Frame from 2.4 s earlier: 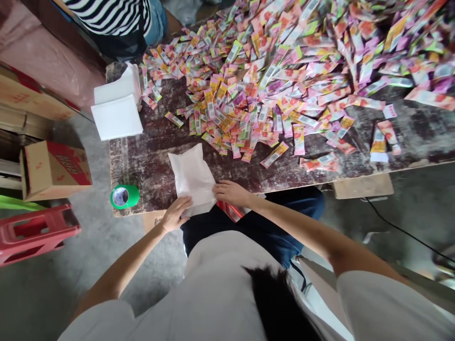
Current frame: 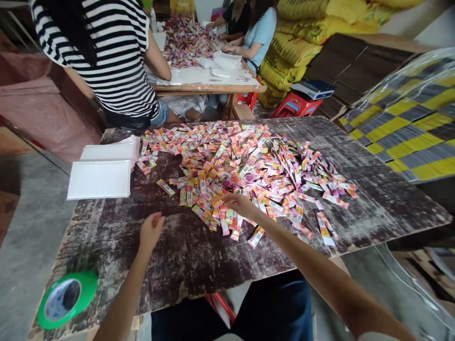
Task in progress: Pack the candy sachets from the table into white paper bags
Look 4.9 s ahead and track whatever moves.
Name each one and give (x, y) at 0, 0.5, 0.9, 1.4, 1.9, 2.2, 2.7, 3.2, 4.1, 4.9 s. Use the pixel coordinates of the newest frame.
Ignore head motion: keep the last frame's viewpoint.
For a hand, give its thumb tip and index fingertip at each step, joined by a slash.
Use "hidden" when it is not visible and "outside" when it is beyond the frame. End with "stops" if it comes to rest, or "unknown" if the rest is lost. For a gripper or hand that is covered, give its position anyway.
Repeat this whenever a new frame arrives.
stack of white paper bags: (104, 171) (104, 171) (104, 171) (104, 171) (104, 171) (113, 168) (116, 163) (129, 167) (162, 189) (125, 190)
left hand: (164, 216)/(161, 214) (194, 199)/(189, 186) (166, 171)/(156, 163) (159, 149)/(145, 145) (158, 144)/(157, 144) (106, 161)/(96, 153) (107, 144)/(101, 151) (128, 152)/(122, 152) (146, 193)/(138, 192) (102, 198)/(97, 201)
right hand: (223, 203)/(221, 202) (219, 216)/(216, 203) (219, 215)/(219, 200) (220, 215)/(221, 200) (220, 215)/(221, 200) (221, 215)/(221, 201) (222, 216)/(221, 201) (221, 215)/(220, 201) (183, 182)/(189, 172) (75, 293)/(87, 253)

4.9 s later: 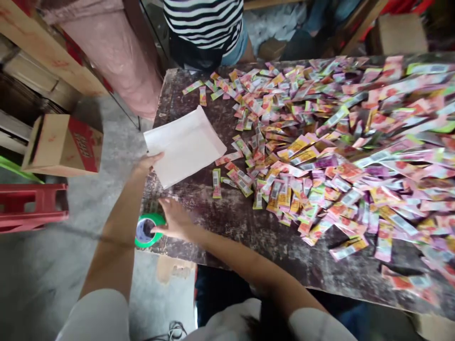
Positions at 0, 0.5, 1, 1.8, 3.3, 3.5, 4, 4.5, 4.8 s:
green tape roll: (149, 230) (169, 216) (176, 176) stops
bunch of colorful candy sachets: hidden hidden hidden (360, 234) (348, 240) (372, 260) (314, 190) (357, 221) (344, 184)
handful of colorful candy sachets: hidden hidden hidden hidden (278, 189) (261, 196) (259, 201) (249, 216) (247, 181)
left hand: (164, 153)/(159, 153) (166, 157)/(159, 150) (159, 147)/(149, 145) (285, 208)/(277, 197) (286, 195)/(281, 195) (274, 196)/(263, 193) (273, 207)/(259, 196) (263, 214)/(253, 207) (249, 189)/(248, 182)
right hand: (152, 233)/(157, 203) (180, 212)/(177, 202) (207, 217)/(207, 207) (335, 236)/(349, 224) (348, 238)/(353, 239) (367, 250)/(363, 246) (300, 195)/(309, 189) (338, 219)/(331, 212) (327, 192)/(328, 183)

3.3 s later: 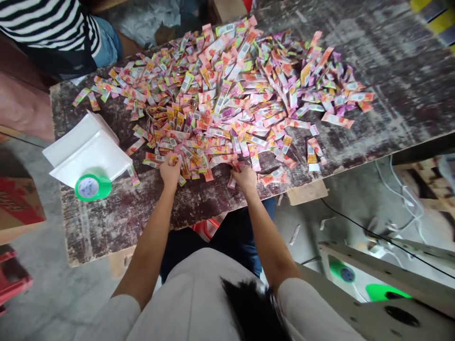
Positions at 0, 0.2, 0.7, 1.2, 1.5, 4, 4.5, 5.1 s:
bunch of colorful candy sachets: (235, 172) (244, 178) (198, 148) (217, 157) (206, 136) (233, 169) (227, 171) (282, 142)
handful of colorful candy sachets: (172, 159) (154, 169) (169, 174) (160, 189) (152, 163) (173, 164) (163, 166) (217, 155)
left hand: (180, 160)/(177, 162) (162, 166)/(159, 167) (181, 174)/(169, 171) (167, 183)/(164, 181) (156, 169)/(154, 164) (179, 152)/(170, 155) (170, 159)/(165, 160) (226, 142)/(218, 141)
right hand: (233, 171)/(240, 170) (238, 173)/(240, 171) (190, 156)/(197, 149) (205, 162)/(206, 158) (198, 146)/(201, 140) (220, 172)/(225, 170) (218, 172)/(220, 169) (265, 149)/(270, 149)

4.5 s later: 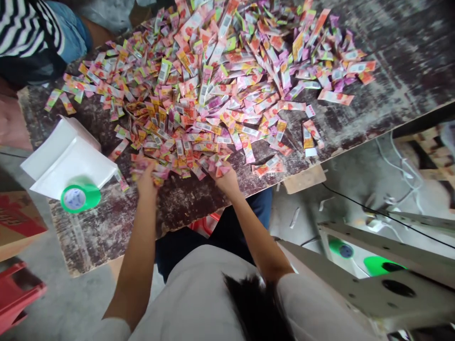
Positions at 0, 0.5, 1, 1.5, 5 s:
bunch of colorful candy sachets: (218, 168) (273, 130) (254, 143) (265, 158) (211, 193)
handful of colorful candy sachets: (149, 170) (204, 152) (227, 122) hidden hidden
left hand: (155, 163)/(151, 164) (212, 138)/(204, 137) (235, 135)/(229, 129) unknown
right hand: (208, 170)/(210, 167) (255, 139)/(261, 138) (250, 151)/(255, 146) (247, 162)/(250, 159) (200, 204)/(204, 206)

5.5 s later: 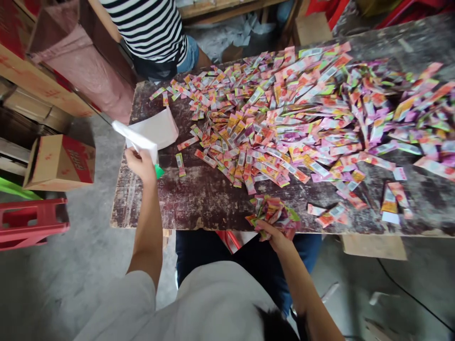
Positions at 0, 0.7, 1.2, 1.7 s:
white paper bag: (135, 139) (209, 168) stops
bunch of colorful candy sachets: (273, 215) (252, 216) (252, 202) (229, 195)
left hand: (143, 153)/(143, 149) (218, 193)/(220, 190) (222, 196)/(222, 189) (215, 191)/(218, 190)
right hand: (257, 220)/(262, 229) (255, 222)/(254, 205) (251, 210)/(252, 195) (232, 200)/(238, 187)

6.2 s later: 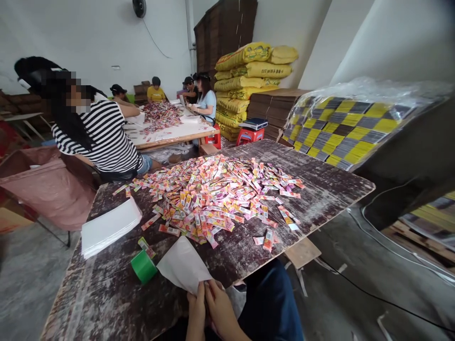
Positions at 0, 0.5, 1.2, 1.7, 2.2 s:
white paper bag: (184, 266) (180, 261) (178, 251) stops
bunch of colorful candy sachets: hidden hidden (201, 286) (200, 283) (200, 274)
right hand: (206, 285)/(200, 286) (198, 289)/(194, 285) (195, 294)/(192, 271) (195, 305)/(194, 265) (193, 278)/(190, 268)

